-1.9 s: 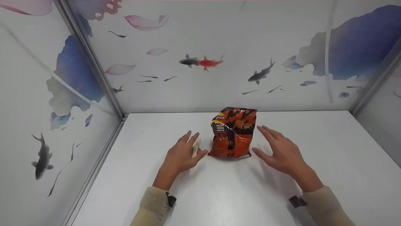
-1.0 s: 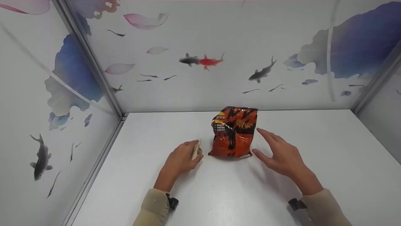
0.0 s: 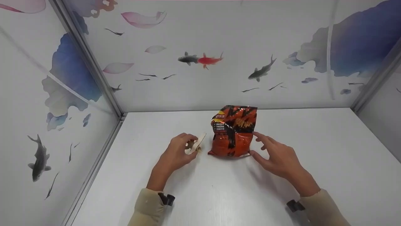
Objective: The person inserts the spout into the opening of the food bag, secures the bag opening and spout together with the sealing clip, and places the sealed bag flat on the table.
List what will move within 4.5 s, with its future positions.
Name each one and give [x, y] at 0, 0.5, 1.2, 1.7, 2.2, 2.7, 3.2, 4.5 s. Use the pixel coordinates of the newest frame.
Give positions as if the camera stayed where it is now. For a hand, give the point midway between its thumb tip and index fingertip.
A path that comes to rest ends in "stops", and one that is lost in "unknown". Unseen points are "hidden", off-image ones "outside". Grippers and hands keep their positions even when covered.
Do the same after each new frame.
cream plastic sealing clip: [196, 144] [216, 151] [230, 163] [229, 164] [230, 163] [231, 163] [231, 162] [229, 167]
beige capped spout: [193, 146] [208, 153] [217, 157] [223, 160] [224, 158] stops
left hand: [201, 147] [216, 158] [230, 166] [233, 164] [231, 162] stops
right hand: [255, 144] [250, 147] [241, 160] [240, 162] [239, 164] [239, 165] [239, 164] [238, 179]

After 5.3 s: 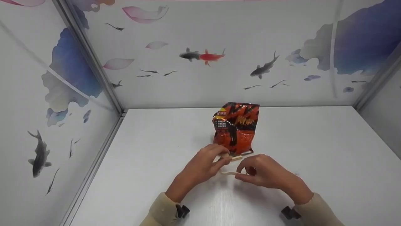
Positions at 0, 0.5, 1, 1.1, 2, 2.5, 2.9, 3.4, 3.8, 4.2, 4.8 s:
beige capped spout: [224, 156] [224, 154] [224, 155] [224, 155] [220, 152] [215, 146] [210, 142] [208, 137] [207, 130] [208, 122] [212, 115]
left hand: [233, 158] [232, 156] [231, 157] [232, 157] [228, 154] [223, 147] [219, 141] [214, 135] [211, 126] [211, 120] [214, 112]
right hand: [239, 176] [240, 179] [245, 182] [245, 182] [245, 169] [249, 155] [251, 138] [254, 110] [251, 108] [250, 109] [250, 113]

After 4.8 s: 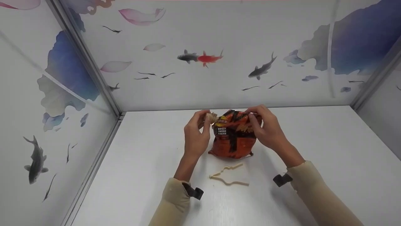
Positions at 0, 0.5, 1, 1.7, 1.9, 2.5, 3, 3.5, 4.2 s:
beige capped spout: [211, 117] [214, 120] [213, 122] [214, 122] [215, 122] [215, 122] [217, 123] stops
left hand: [213, 114] [215, 117] [218, 119] [218, 119] [218, 119] [219, 119] [220, 120] stops
right hand: [249, 115] [250, 116] [250, 116] [230, 122] [224, 123] [222, 120] [226, 123] stops

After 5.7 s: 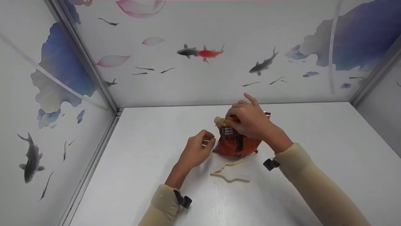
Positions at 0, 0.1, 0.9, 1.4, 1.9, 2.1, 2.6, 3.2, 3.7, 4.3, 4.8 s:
cream plastic sealing clip: [229, 172] [229, 172] [230, 173] [227, 175] [223, 173] [219, 170] [207, 162] [205, 145] [210, 136] [215, 135] [217, 134]
left hand: [218, 139] [218, 144] [225, 179] [220, 176] [215, 171] [211, 169] [198, 163] [197, 152] [203, 144] [210, 141] [213, 137]

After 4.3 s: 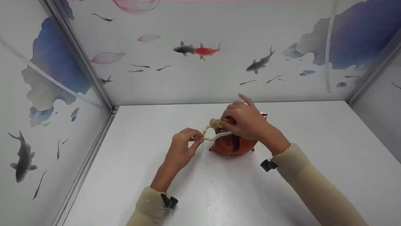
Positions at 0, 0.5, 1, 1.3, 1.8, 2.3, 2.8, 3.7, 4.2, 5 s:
cream plastic sealing clip: [212, 133] [213, 132] [215, 132] [216, 132] [217, 131] [217, 131] [217, 130] [219, 128] stops
left hand: [206, 139] [210, 135] [212, 133] [213, 133] [213, 132] [213, 132] [213, 127] [214, 127] [216, 124] [216, 123]

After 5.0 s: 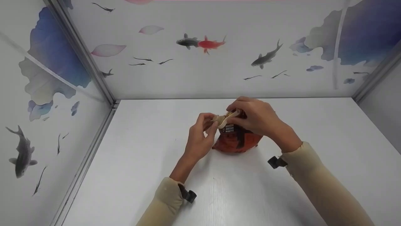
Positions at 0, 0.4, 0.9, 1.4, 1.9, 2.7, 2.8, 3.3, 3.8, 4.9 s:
left hand: [220, 120] [223, 123] [225, 123] [225, 123] [225, 123] [226, 124] [227, 124] [227, 125] [226, 123] [225, 121]
right hand: [231, 118] [231, 119] [231, 120] [231, 117] [234, 116] [236, 119] [236, 120] [236, 120] [236, 117] [262, 126]

